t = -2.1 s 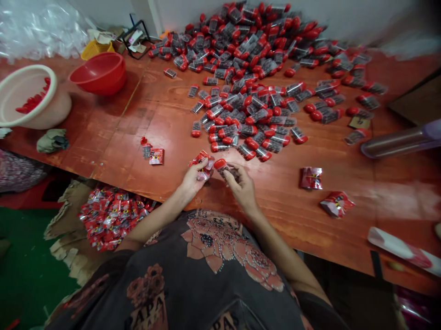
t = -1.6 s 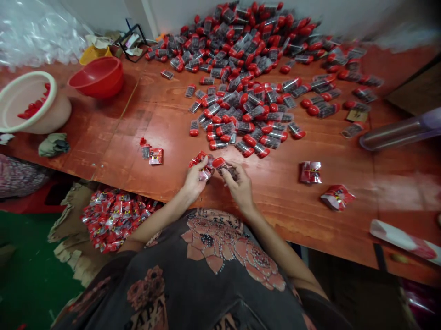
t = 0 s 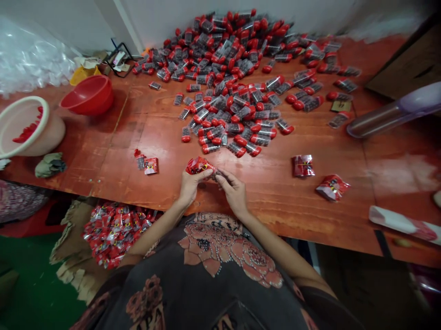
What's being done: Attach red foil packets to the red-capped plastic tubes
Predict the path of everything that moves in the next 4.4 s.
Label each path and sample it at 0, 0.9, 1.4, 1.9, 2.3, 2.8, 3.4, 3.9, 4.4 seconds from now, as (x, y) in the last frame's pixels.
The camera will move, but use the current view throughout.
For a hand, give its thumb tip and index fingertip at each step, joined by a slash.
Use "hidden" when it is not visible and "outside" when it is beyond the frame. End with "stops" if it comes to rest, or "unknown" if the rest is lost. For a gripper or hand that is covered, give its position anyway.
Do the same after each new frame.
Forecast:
stack of red foil packets: (196, 167) (198, 167) (195, 170) (191, 171) (166, 175) (189, 172) (189, 169) (191, 168) (194, 169)
red-capped plastic tube: (212, 171) (213, 171) (212, 170) (206, 172) (190, 169) (172, 162) stops
red-capped plastic tube: (210, 148) (210, 148) (210, 148) (210, 148) (210, 148) (210, 148) (218, 161) (213, 172) (212, 169)
red foil packet: (204, 166) (204, 165) (206, 167) (200, 170) (189, 169) (172, 162) stops
left hand: (212, 170)/(208, 166) (213, 172)/(208, 168) (211, 175)/(206, 168) (207, 174)/(202, 174) (169, 170)/(167, 164) (197, 168)/(192, 166) (195, 161)/(191, 161) (201, 160)/(198, 161) (208, 165)/(204, 164)
right hand: (218, 177)/(216, 168) (216, 177)/(213, 171) (215, 178)/(213, 170) (207, 180)/(204, 169) (193, 172)/(193, 166) (203, 169)/(197, 163) (216, 164)/(212, 160) (214, 173)/(210, 167) (214, 172)/(215, 166)

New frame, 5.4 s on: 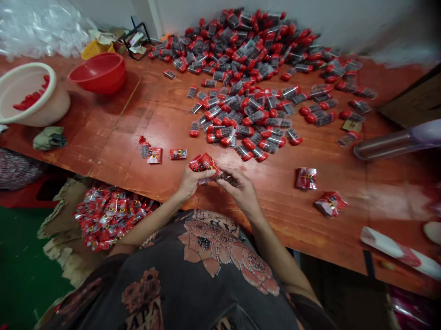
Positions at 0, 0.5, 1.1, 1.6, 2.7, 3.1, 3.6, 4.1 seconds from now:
stack of red foil packets: (200, 166) (199, 165) (197, 161) (201, 163) (180, 172) (172, 169) (212, 167) (206, 168)
red-capped plastic tube: (217, 171) (219, 169) (216, 165) (217, 170) (196, 170) (189, 168) (172, 161) (172, 161)
red-capped plastic tube: (243, 153) (243, 153) (243, 153) (243, 153) (243, 153) (243, 153) (243, 153) (235, 165)
left hand: (216, 171)/(212, 166) (217, 168)/(212, 165) (215, 167)/(211, 162) (219, 170)/(212, 167) (188, 169)/(186, 168) (182, 167)/(182, 163) (223, 168)/(216, 162) (215, 162)/(211, 161)
right hand: (220, 180)/(219, 167) (220, 178)/(220, 166) (218, 175)/(223, 165) (219, 177)/(220, 170) (197, 174)/(198, 170) (184, 171)/(186, 163) (228, 170)/(220, 160) (237, 171)/(230, 164)

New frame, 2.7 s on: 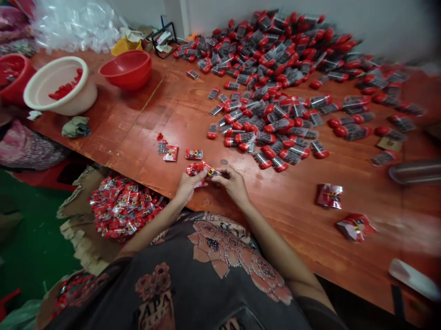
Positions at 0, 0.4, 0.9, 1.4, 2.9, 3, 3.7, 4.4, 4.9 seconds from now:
stack of red foil packets: (196, 172) (188, 168) (229, 171) (223, 171) (222, 174) (223, 173) (225, 171) (221, 172) (221, 172)
red-capped plastic tube: (213, 172) (206, 170) (187, 160) stops
red-capped plastic tube: (263, 160) (263, 160) (263, 160) (252, 172) (249, 181) (249, 181) (246, 180) stops
left hand: (205, 170)/(202, 169) (199, 168)/(198, 163) (241, 173)/(233, 166) (232, 166)/(229, 164) (234, 168)/(230, 166) (234, 168)/(230, 166) (245, 180)/(236, 175) (240, 180)/(234, 173) (240, 181)/(233, 175)
right hand: (213, 176)/(214, 172) (200, 171)/(202, 163) (246, 176)/(237, 165) (253, 178)/(247, 170) (246, 184)/(245, 177) (245, 183)/(244, 178) (248, 183)/(245, 179) (245, 185)/(245, 176) (243, 187)/(244, 177)

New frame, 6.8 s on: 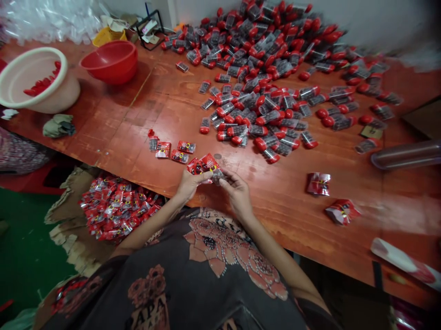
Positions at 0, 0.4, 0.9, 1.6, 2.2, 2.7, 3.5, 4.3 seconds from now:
stack of red foil packets: (197, 167) (193, 168) (168, 170) (209, 169) (211, 171) (204, 166) (204, 162) (208, 166)
red-capped plastic tube: (215, 169) (207, 168) (184, 150) stops
red-capped plastic tube: hidden hidden hidden (230, 158) (232, 159) (230, 165) (228, 173) (225, 172)
left hand: (213, 171)/(209, 166) (208, 174)/(204, 168) (177, 166)/(174, 163) (219, 166)/(215, 163) (222, 171)/(217, 167) (209, 160)/(208, 157) (221, 163)/(214, 159) (228, 175)/(220, 168)
right hand: (219, 180)/(220, 168) (212, 176)/(211, 167) (198, 154)/(196, 149) (237, 166)/(227, 158) (231, 167)/(225, 156) (230, 168)/(226, 164) (230, 177)/(223, 172) (232, 179)/(227, 174)

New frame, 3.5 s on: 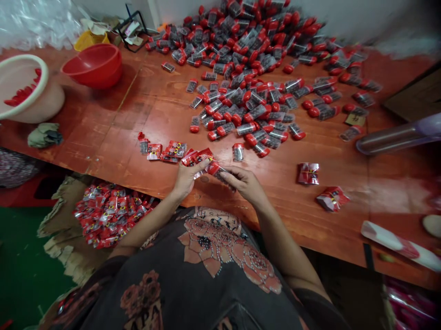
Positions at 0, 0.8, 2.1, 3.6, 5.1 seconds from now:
stack of red foil packets: (194, 161) (199, 165) (196, 169) (203, 170) (206, 168)
red-capped plastic tube: (218, 171) (217, 170) (218, 176) (221, 174) (196, 146)
red-capped plastic tube: (238, 152) (238, 152) (238, 152) (238, 152) (233, 162)
left hand: (210, 161)/(205, 157) (218, 172)/(211, 166) (211, 168)/(203, 166) (220, 171)/(213, 167) (216, 161)/(210, 161)
right hand: (221, 174)/(215, 170) (223, 176)/(218, 171) (220, 182)/(217, 176) (222, 181)/(222, 172) (232, 165)/(229, 156)

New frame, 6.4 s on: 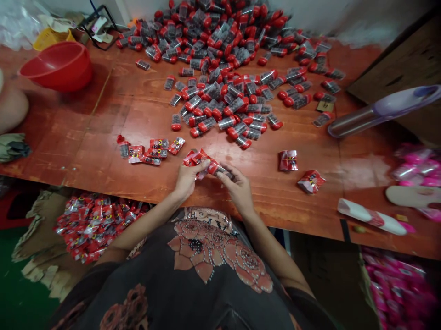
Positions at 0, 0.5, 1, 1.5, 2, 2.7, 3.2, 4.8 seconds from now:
stack of red foil packets: (195, 162) (198, 161) (198, 162) (202, 164) (206, 165) (210, 173) (194, 177) (199, 167)
red-capped plastic tube: (218, 169) (218, 169) (220, 169) (222, 171) (227, 172) (227, 182) (211, 174) (176, 157)
left hand: (211, 161)/(202, 160) (216, 171)/(209, 167) (216, 167)/(210, 162) (219, 170)/(214, 167) (224, 170)/(218, 167) (231, 183)/(224, 176) (204, 179)/(200, 174) (208, 161)/(203, 163)
right hand: (219, 174)/(218, 163) (216, 175)/(219, 167) (218, 175)/(223, 169) (220, 176)/(224, 170) (226, 178)/(230, 173) (233, 190)/(233, 177) (209, 177)/(208, 171) unknown

